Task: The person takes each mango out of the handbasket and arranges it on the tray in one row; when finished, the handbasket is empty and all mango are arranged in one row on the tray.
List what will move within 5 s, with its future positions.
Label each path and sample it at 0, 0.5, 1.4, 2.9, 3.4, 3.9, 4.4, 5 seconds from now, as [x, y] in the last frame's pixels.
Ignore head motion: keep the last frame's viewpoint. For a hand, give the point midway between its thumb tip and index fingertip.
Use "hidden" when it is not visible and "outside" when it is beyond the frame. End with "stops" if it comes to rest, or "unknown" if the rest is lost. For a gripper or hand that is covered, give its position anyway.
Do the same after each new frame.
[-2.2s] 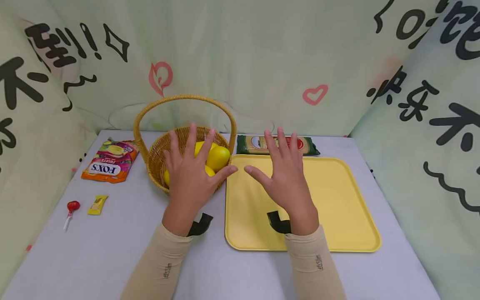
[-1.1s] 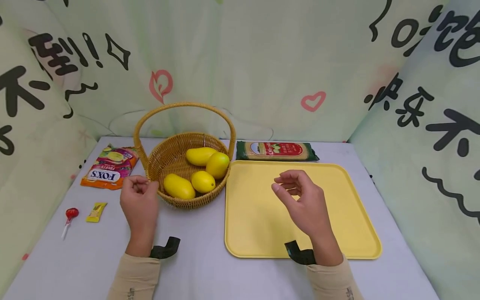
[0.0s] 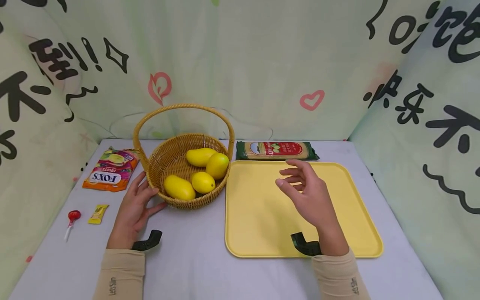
right hand: [286, 171] [285, 173] [242, 179] [200, 186] [201, 185] [199, 182] [198, 181] [205, 179]

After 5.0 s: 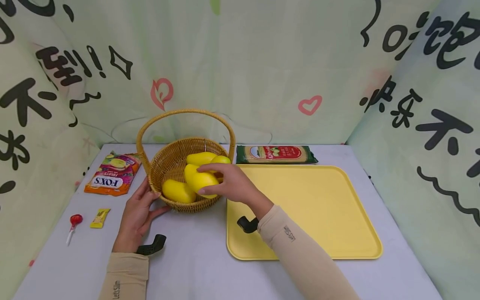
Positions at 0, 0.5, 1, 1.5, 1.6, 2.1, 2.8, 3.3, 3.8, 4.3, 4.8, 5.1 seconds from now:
yellow mango: [202, 181] [214, 183] [223, 184] [231, 184] [234, 184] [241, 182] [252, 176] [250, 179] [247, 187] [244, 190] stops
right hand: [206, 181] [221, 184] [231, 187] [239, 188] [241, 188] [248, 187] [259, 175] [256, 175] [250, 183] [247, 186] stops

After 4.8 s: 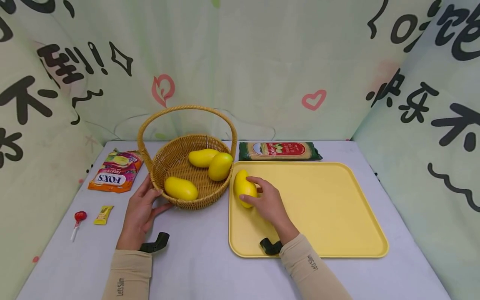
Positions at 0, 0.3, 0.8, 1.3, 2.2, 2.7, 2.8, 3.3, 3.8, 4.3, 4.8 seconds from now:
right hand: [250, 186] [252, 185] [258, 185] [264, 182] [264, 174] [238, 175] [230, 174] [204, 179] [193, 183] [187, 185] [181, 190]

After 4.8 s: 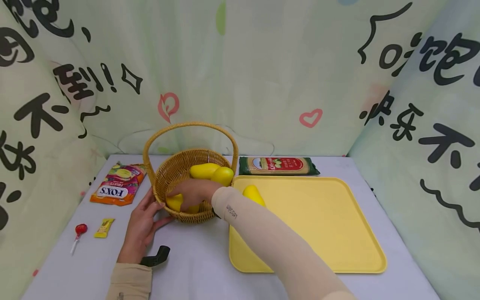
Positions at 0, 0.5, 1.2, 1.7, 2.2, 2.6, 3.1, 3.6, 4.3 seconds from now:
yellow mango: [181, 203] [182, 202] [184, 202] [187, 199] [186, 197] [188, 191] [200, 191] [215, 196] [244, 200]
right hand: [182, 202] [182, 202] [183, 202] [187, 197] [185, 192] [189, 186] [203, 185] [218, 192] [247, 195]

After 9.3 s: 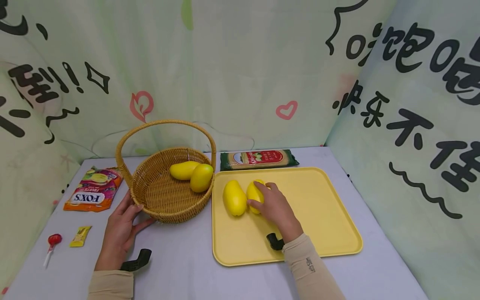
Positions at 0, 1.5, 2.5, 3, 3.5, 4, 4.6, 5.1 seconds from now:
yellow mango: [256, 197] [249, 185] stops
right hand: [258, 191] [231, 196] [201, 183] [196, 181] [197, 180] stops

